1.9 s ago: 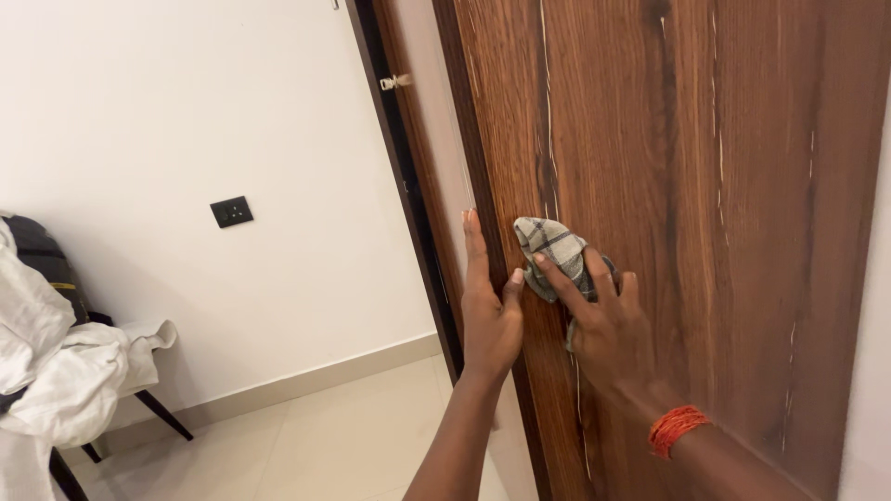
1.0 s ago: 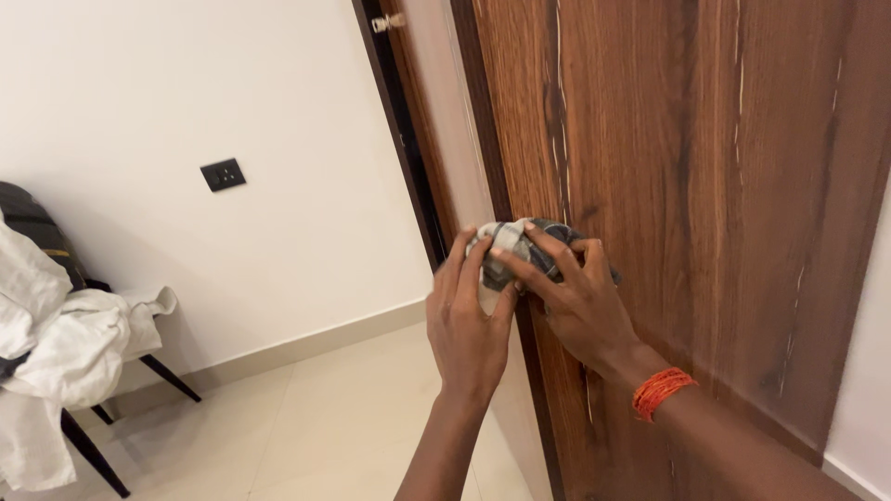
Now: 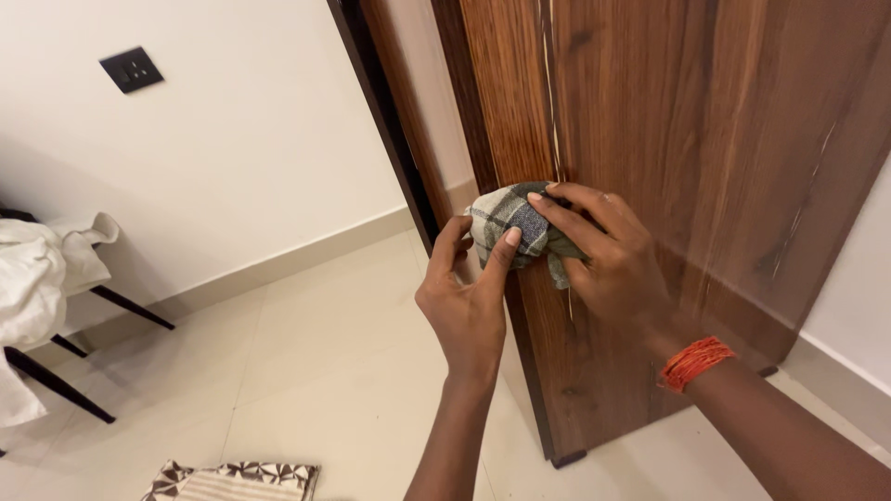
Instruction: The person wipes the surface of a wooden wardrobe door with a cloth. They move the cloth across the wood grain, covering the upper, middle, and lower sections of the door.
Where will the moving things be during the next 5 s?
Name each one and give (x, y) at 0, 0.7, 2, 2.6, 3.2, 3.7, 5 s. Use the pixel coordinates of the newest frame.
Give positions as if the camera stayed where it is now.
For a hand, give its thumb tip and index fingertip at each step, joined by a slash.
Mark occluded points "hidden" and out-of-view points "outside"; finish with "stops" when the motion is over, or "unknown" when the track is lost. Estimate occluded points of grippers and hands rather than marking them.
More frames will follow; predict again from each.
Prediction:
grey checked cloth: (518, 227) (542, 306) (559, 389) (564, 368) (559, 396) (562, 416) (566, 415)
left hand: (512, 233)/(481, 219) (531, 316)/(508, 303) (528, 384)/(539, 386) (491, 361)/(509, 358) (505, 364)/(510, 359) (513, 353)/(529, 383) (520, 358)/(528, 371)
right hand: (568, 243)/(534, 195) (580, 320)/(552, 285) (580, 383)/(581, 358) (548, 379)/(588, 356) (552, 387)/(577, 378) (559, 404)/(579, 402) (566, 410)/(589, 402)

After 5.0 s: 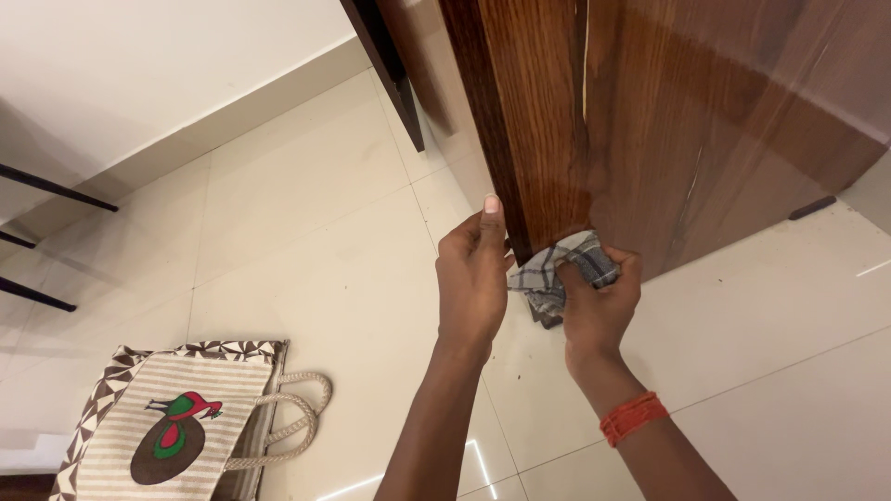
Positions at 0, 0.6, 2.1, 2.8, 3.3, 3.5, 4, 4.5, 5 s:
grey checked cloth: (561, 274) (567, 307) (561, 276) (591, 229) (650, 210) (671, 226) (662, 209) (631, 277) (647, 253)
left hand: (492, 195)/(508, 218) (498, 199)/(503, 216) (460, 188)/(494, 208) (483, 187)/(487, 221) (583, 253)/(569, 258) (693, 193)/(733, 157) (664, 172)/(748, 98) (657, 177)/(745, 99) (645, 196)/(732, 106)
right hand: (562, 267)/(593, 255) (570, 304)/(601, 295) (566, 265)/(595, 256) (598, 223)/(630, 204) (658, 205)/(692, 186) (654, 225)/(690, 196) (676, 199)/(703, 190) (643, 270)/(668, 270) (656, 250)/(687, 232)

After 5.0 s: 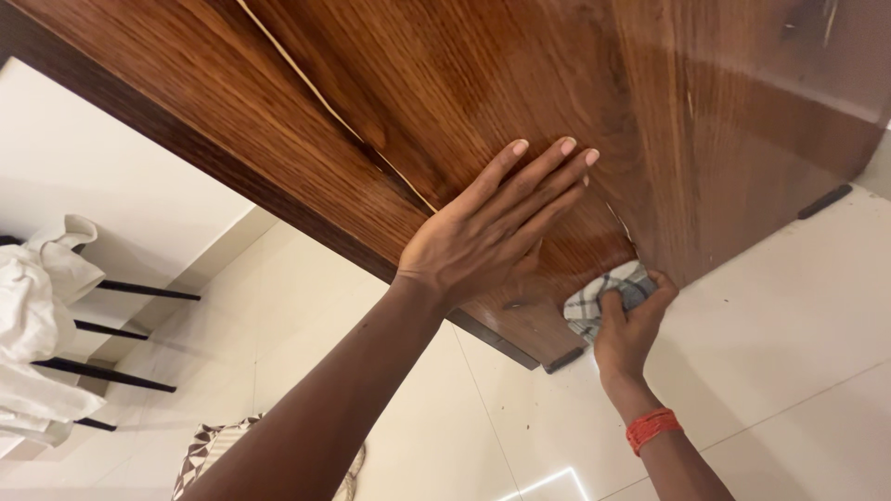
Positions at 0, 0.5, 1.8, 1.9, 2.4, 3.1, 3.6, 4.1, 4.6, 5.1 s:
grey checked cloth: (607, 299) (615, 330) (601, 269) (613, 241) (642, 247) (694, 219) (707, 238) (728, 187) (705, 262) (719, 238)
left hand: (543, 270)/(589, 183) (540, 259)/(587, 182) (537, 246)/(594, 181) (551, 246)/(596, 177) (543, 268)/(597, 222) (716, 142)/(794, 54) (726, 140)/(784, 63) stops
right hand: (614, 296)/(645, 271) (618, 325)/(649, 304) (598, 265)/(640, 237) (611, 242)/(662, 217) (645, 237)/(681, 219) (695, 219)/(750, 197) (705, 231)/(753, 214) (734, 176)/(774, 147) (707, 258)/(741, 236) (719, 242)/(764, 209)

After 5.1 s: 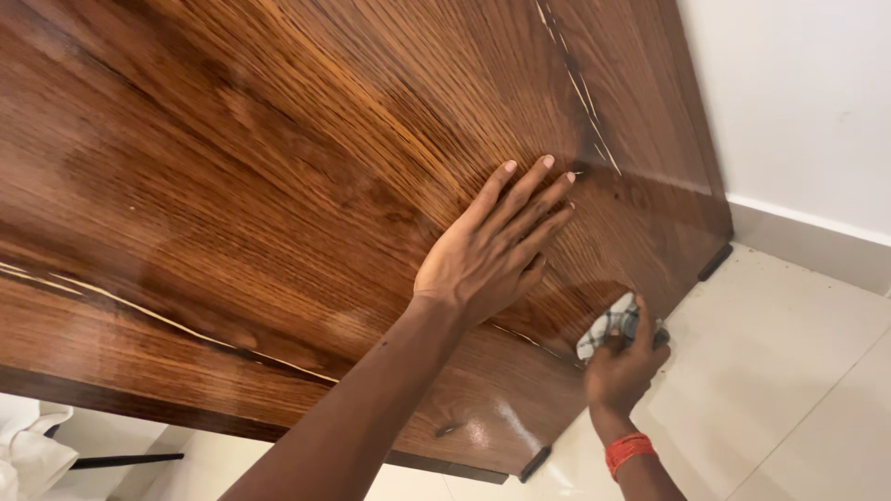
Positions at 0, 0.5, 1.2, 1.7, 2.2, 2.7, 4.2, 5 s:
grey checked cloth: (614, 327) (621, 349) (609, 347) (594, 244) (614, 183) (649, 203) (679, 162) (703, 238)
left hand: (550, 271)/(574, 206) (550, 271)/(572, 206) (548, 272)/(572, 205) (540, 265)/(565, 188) (544, 273)/(567, 194) (610, 201)/(643, 123) (611, 199)/(640, 115) (616, 194)/(640, 111)
right hand: (616, 331)/(640, 296) (624, 356)/(643, 326) (612, 358)/(634, 321) (593, 245)/(632, 210) (620, 195)/(649, 152) (654, 201)/(683, 166) (666, 158)/(709, 132) (700, 236)/(731, 212)

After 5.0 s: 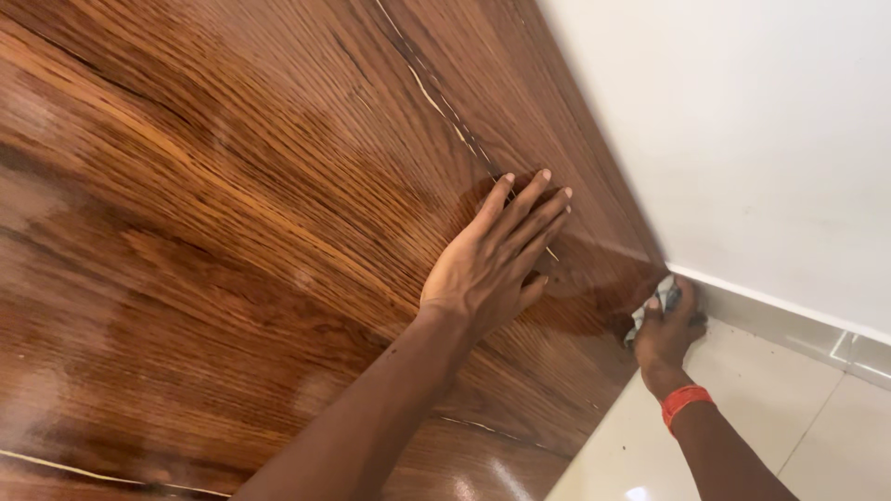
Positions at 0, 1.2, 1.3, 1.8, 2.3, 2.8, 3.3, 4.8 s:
grey checked cloth: (654, 306) (658, 321) (644, 312) (628, 293) (621, 297) (632, 310) (610, 329) (561, 308)
left hand: (552, 288)/(567, 209) (546, 291)/(564, 215) (544, 295)/(563, 217) (542, 292)/(559, 214) (537, 299)/(556, 219) (540, 296)/(557, 219) (539, 295)/(557, 218) (466, 396)/(510, 272)
right hand: (651, 305)/(677, 281) (648, 322)/(683, 297) (638, 310)/(671, 284) (613, 297)/(646, 261) (612, 307)/(642, 267) (619, 322)/(646, 285) (600, 337)/(632, 297) (546, 315)/(584, 269)

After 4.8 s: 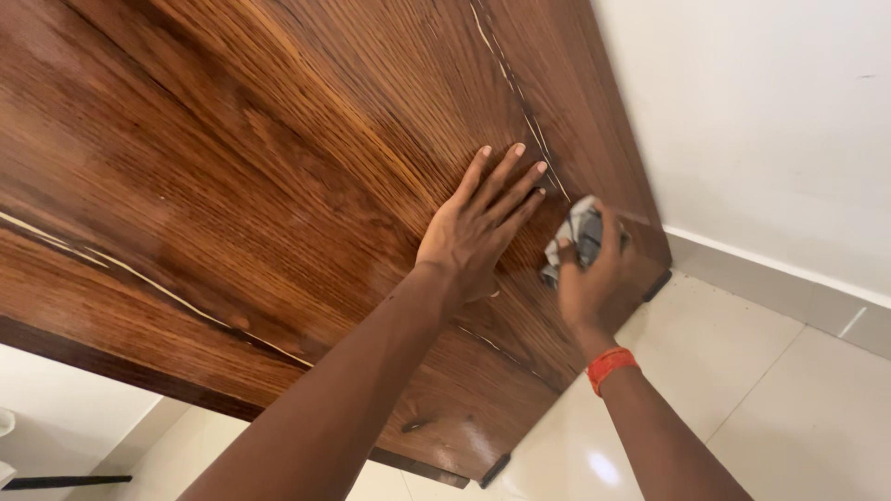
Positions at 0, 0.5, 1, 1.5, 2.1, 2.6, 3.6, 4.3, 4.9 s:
grey checked cloth: (576, 238) (561, 232) (595, 290) (564, 234) (553, 215) (584, 264) (567, 293) (504, 243) (513, 276)
left hand: (493, 297)/(542, 193) (491, 298)/(541, 194) (490, 291)/(539, 196) (492, 300)/(540, 195) (492, 295)/(542, 193) (491, 287)/(538, 198) (455, 280)/(488, 207) (425, 324)/(450, 205) (416, 341)/(449, 208)
right hand: (562, 245)/(600, 204) (549, 232)/(583, 198) (587, 289)/(616, 264) (548, 240)/(579, 200) (536, 229)/(570, 193) (574, 271)/(604, 242) (555, 294)/(579, 261) (484, 245)/(515, 208) (499, 275)/(518, 243)

